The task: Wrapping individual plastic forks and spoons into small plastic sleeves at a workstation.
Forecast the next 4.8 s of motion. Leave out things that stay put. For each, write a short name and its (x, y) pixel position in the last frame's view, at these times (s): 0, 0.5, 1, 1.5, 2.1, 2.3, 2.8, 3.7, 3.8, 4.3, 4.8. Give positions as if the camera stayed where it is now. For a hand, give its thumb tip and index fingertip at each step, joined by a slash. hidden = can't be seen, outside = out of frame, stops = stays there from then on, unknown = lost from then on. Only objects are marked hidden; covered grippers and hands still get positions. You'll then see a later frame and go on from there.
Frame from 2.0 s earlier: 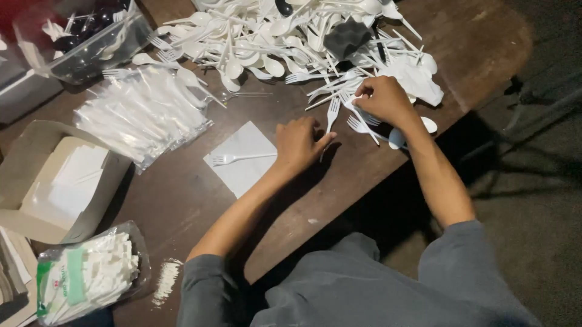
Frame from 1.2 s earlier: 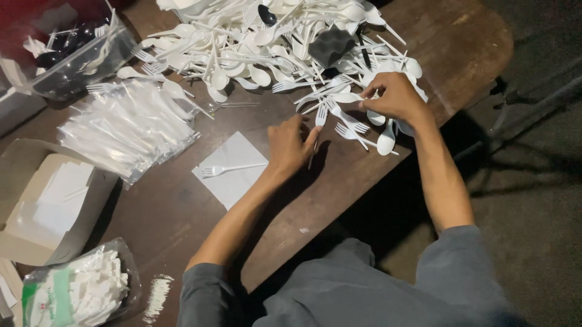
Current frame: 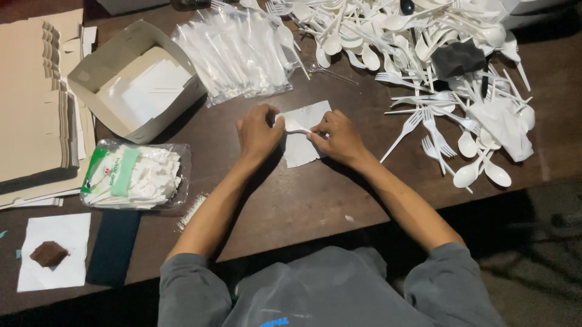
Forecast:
paper-wrapped toothpick: hidden hidden hidden hidden hidden hidden (180, 171) (259, 149) (259, 151) stops
left hand: (282, 119)/(278, 114) (227, 91)/(226, 91) (125, 157)/(115, 147) (115, 157)/(114, 154) (110, 158)/(112, 156) (110, 158)/(111, 155) (110, 158)/(111, 155) (232, 138)/(229, 132) (246, 145)/(238, 141) (169, 107)/(164, 104) (122, 124)/(120, 124)
right hand: (310, 135)/(312, 131) (300, 105)/(305, 101) (194, 144)/(193, 138) (158, 163)/(163, 154) (159, 166)/(156, 165) (157, 167)/(154, 164) (154, 158)/(159, 157) (244, 133)/(248, 129) (244, 135)/(248, 130) (224, 106)/(226, 105) (131, 90)/(136, 83)

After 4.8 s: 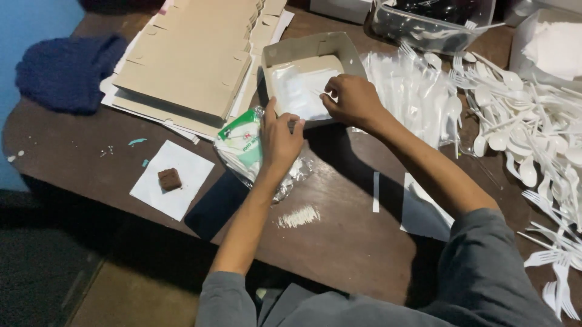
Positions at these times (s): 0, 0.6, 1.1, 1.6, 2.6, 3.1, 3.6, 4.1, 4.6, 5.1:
clear plastic sleeve: hidden (313, 111) (315, 79) (387, 117) (427, 167) (435, 183) (443, 208) (442, 205) (454, 194) (461, 197)
left hand: (301, 121)/(296, 119) (300, 125)/(298, 124) (301, 126)/(299, 124) (323, 116)/(324, 115) (426, 156)/(405, 129) (456, 162)/(444, 157) (480, 194)/(472, 183) (461, 205)/(455, 183) (450, 206)/(445, 195) (445, 220)/(442, 189)
right hand: (324, 97)/(328, 92) (304, 111)/(313, 105) (321, 89)/(321, 64) (402, 114)/(408, 83) (456, 197)/(470, 166) (463, 205)/(467, 198) (485, 191)/(477, 198) (499, 193)/(482, 197) (512, 195)/(495, 203) (529, 200)/(505, 207)

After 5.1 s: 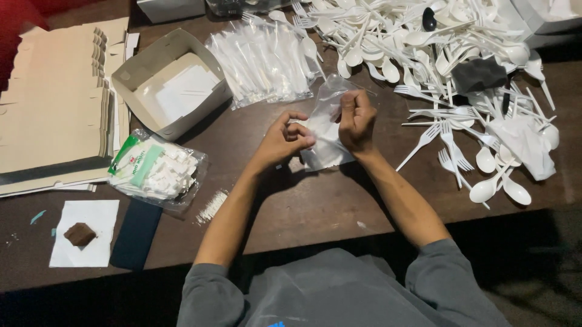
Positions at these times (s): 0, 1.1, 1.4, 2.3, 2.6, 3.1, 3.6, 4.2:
clear plastic sleeve: (326, 116) (334, 114) (313, 129) (253, 151) (255, 139) stops
left hand: (313, 142)/(305, 118) (303, 157)/(308, 125) (294, 129)/(295, 111) (257, 97)/(253, 98) (317, 111)/(315, 106) (319, 136)/(311, 109) (311, 128)/(303, 108) (310, 127)/(306, 119)
right hand: (349, 90)/(341, 105) (367, 89)/(356, 98) (340, 98)/(333, 111) (339, 126)/(352, 111) (340, 124)/(351, 115) (340, 126)/(347, 120) (336, 123)/(335, 114) (329, 137)/(332, 133)

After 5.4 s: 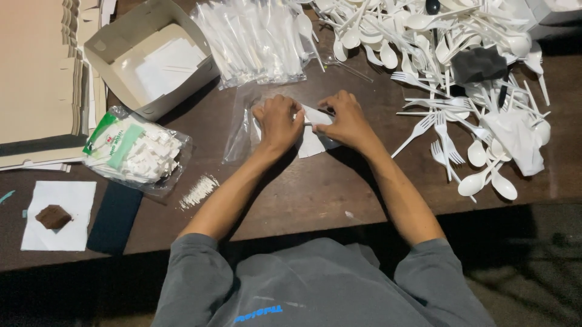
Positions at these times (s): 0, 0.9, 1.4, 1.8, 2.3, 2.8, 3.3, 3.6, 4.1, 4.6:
white paper napkin: (316, 133) (319, 133) (320, 133) (322, 130) (322, 123) (325, 119) (325, 118) (323, 119) (320, 121) (322, 116)
left hand: (302, 112)/(297, 111) (316, 124)/(318, 113) (315, 126)/(318, 117) (316, 120)/(316, 112) (320, 119)/(320, 105) (318, 113)/(321, 103) (317, 114)/(317, 103) (320, 116)/(320, 106) (314, 109)/(314, 116) (320, 113)/(322, 107)
right hand: (314, 129)/(320, 107) (317, 130)/(324, 112) (320, 124)/(329, 120) (322, 119)/(327, 112) (329, 108)/(326, 105) (330, 110)/(331, 101) (333, 110)/(331, 101) (335, 110)/(331, 104) (332, 113)/(325, 106) (334, 105)/(329, 98)

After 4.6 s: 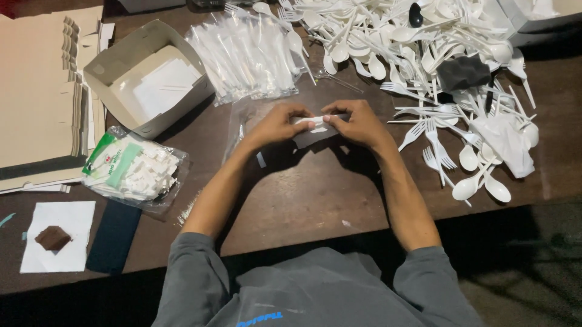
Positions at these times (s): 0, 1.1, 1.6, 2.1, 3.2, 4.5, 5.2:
white plastic spoon: hidden hidden (302, 119) (302, 126) (311, 130) (310, 131) (331, 32)
white paper napkin: (315, 129) (315, 123) (309, 120) (304, 128) (318, 135) (320, 138) (323, 43)
clear plastic sleeve: (239, 130) (239, 130) (239, 130) (239, 130) (239, 130) (220, 150) (264, 116)
left hand: (314, 126)/(315, 120) (306, 119)/(308, 113) (307, 135)/(306, 113) (309, 140)/(311, 121) (281, 96)/(278, 91) (242, 118)/(239, 113) (273, 102)/(271, 95)
right hand: (326, 118)/(321, 111) (325, 117)/(326, 112) (329, 122)/(327, 116) (312, 135)/(314, 133) (317, 127)/(323, 116) (306, 129)/(311, 124) (335, 25)/(336, 25)

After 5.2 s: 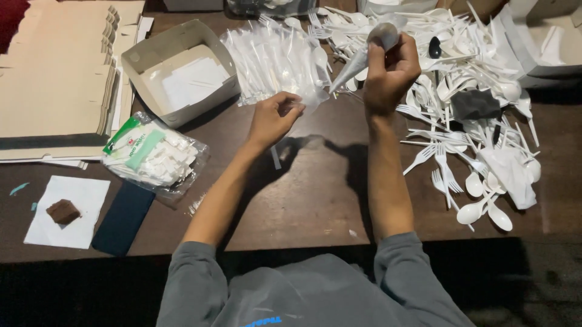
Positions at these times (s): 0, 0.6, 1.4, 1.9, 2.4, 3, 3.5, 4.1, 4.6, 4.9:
white plastic spoon: (371, 49) (351, 52) hidden hidden hidden hidden hidden hidden hidden hidden
white paper napkin: (362, 58) (340, 65) (327, 73) (319, 80) (316, 86) (304, 87) (294, 106) (291, 114) (243, 145) (247, 152)
clear plastic sleeve: (300, 116) (309, 106) (320, 78) (317, 81) (314, 87) (304, 88) (297, 109) (294, 116) (248, 142) (246, 149)
left hand: (302, 107)/(301, 100) (315, 97)/(312, 93) (322, 80)/(312, 78) (323, 86)/(312, 83) (320, 110)/(317, 79) (308, 113)/(305, 108) (297, 116)/(300, 109) (293, 108)/(289, 96) (245, 131)/(240, 124) (249, 134)/(244, 129)
right hand: (375, 43)/(377, 43) (354, 44)/(357, 49) (325, 74)/(330, 66) (321, 77)/(326, 72) (329, 64)/(328, 54) (325, 72)/(330, 69) (318, 62)/(321, 69) (288, 71)/(289, 74) (265, 141)/(279, 142) (267, 147)/(274, 142)

